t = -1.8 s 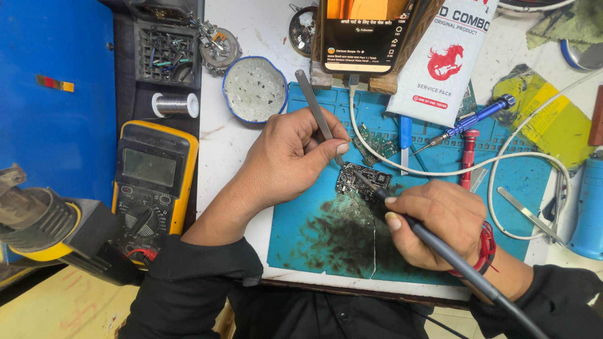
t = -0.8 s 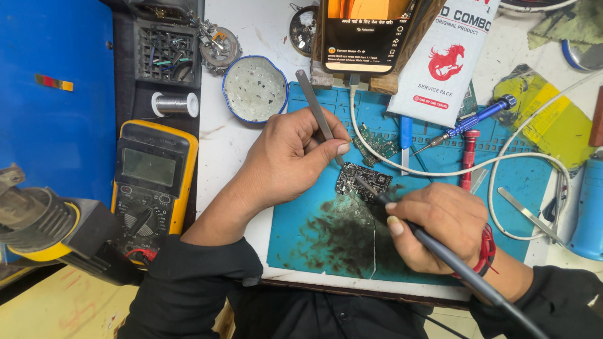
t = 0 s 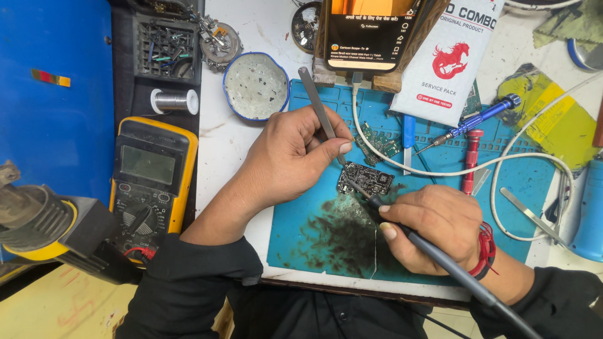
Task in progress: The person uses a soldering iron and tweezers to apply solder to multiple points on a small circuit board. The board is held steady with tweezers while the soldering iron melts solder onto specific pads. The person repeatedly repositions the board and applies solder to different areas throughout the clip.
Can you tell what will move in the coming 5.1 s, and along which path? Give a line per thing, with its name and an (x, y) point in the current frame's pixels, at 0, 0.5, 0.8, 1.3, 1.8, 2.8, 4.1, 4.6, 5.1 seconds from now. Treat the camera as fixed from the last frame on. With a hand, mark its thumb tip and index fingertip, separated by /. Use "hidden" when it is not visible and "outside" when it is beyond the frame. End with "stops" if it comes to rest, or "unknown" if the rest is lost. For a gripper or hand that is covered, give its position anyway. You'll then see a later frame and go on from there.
black soldering iron: (436, 254) (435, 255) (437, 255) (435, 255) (436, 254) (444, 249) (444, 250) (502, 221) (462, 230)
right hand: (386, 219)/(388, 209) (387, 221)/(389, 211) (387, 221)/(387, 209) (386, 222)/(385, 209) (388, 220)/(386, 209) (392, 216)/(391, 207) (394, 218)/(393, 210) (471, 213)/(490, 195) (406, 208)/(411, 198)

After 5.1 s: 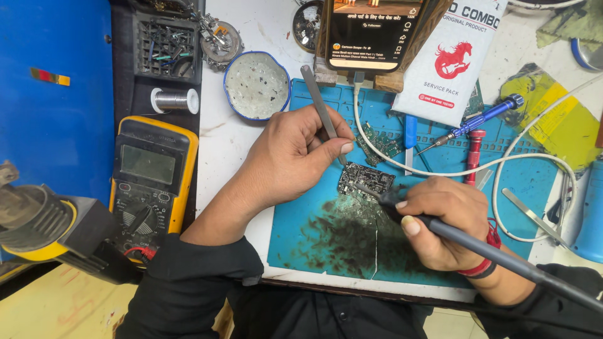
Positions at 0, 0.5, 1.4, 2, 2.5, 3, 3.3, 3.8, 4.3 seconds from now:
black soldering iron: (460, 236) (452, 235) (451, 237) (449, 236) (450, 236) (449, 236) (448, 236) (447, 239) (446, 241)
right hand: (405, 214)/(409, 204) (396, 212)/(400, 203) (396, 212)/(398, 204) (394, 211)/(396, 201) (395, 211)/(398, 203) stops

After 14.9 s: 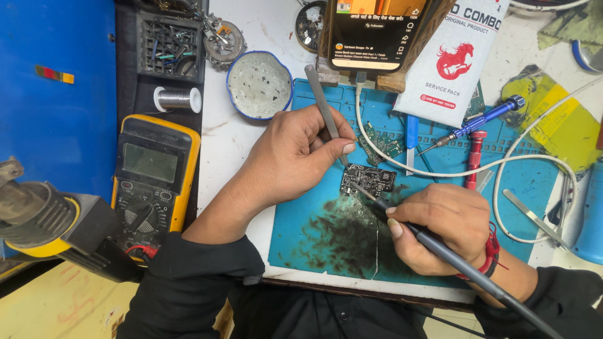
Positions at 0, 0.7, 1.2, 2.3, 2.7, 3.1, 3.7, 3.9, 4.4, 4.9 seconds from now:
black soldering iron: (442, 250) (469, 252) (423, 194) (387, 225) (390, 250) (385, 223) (452, 225) (459, 236) (454, 250) (451, 248)
metal tweezers: (326, 114) (326, 114) (326, 121) (311, 125) (292, 124) (292, 113) (324, 132) stops
small black circuit board: (367, 181) (367, 181) (363, 176) (360, 188) (355, 202) (340, 183) (345, 178) stops
left hand: (349, 144)/(346, 140) (349, 145)/(346, 141) (346, 151)/(344, 147) (333, 147)/(330, 141) (314, 144)/(312, 141) (319, 132)/(316, 125) (351, 161)/(349, 156) stops
right hand: (396, 219)/(396, 212) (427, 221)/(432, 205) (387, 190)/(408, 161) (357, 212)/(381, 183) (366, 232)/(373, 208) (357, 211)/(372, 183) (420, 199)/(434, 179) (412, 202)/(420, 191) (402, 216)/(409, 212) (399, 215)/(406, 209)

